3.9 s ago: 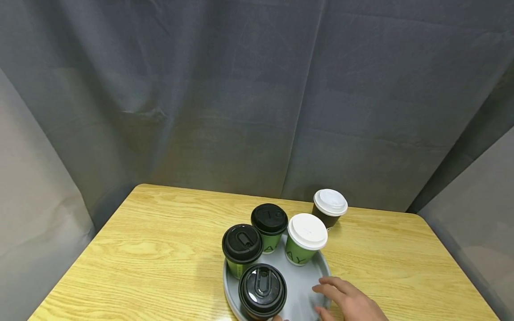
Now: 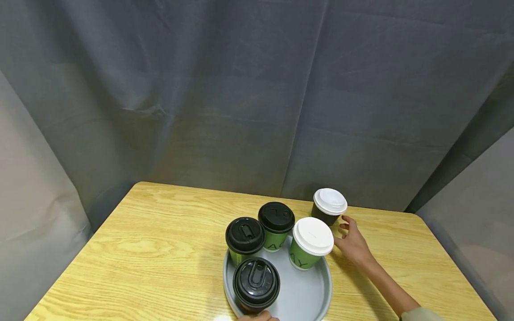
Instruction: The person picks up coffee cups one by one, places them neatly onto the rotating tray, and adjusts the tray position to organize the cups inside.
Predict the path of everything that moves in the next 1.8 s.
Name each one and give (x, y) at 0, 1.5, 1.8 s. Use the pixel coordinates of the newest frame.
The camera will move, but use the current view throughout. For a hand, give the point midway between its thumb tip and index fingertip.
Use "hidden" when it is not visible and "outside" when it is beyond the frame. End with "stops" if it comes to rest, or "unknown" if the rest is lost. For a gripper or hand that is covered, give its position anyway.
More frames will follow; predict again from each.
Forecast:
right hand: (341, 223) (335, 211) (333, 210)

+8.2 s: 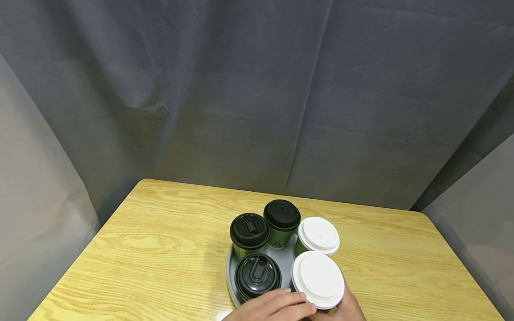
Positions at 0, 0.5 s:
left hand: outside (318, 315)

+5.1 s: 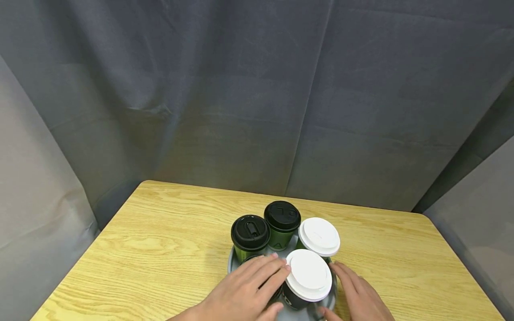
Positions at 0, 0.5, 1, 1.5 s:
left hand: (294, 280) (267, 249) (249, 232) (233, 215)
right hand: (328, 281) (340, 274) (349, 265) (353, 257)

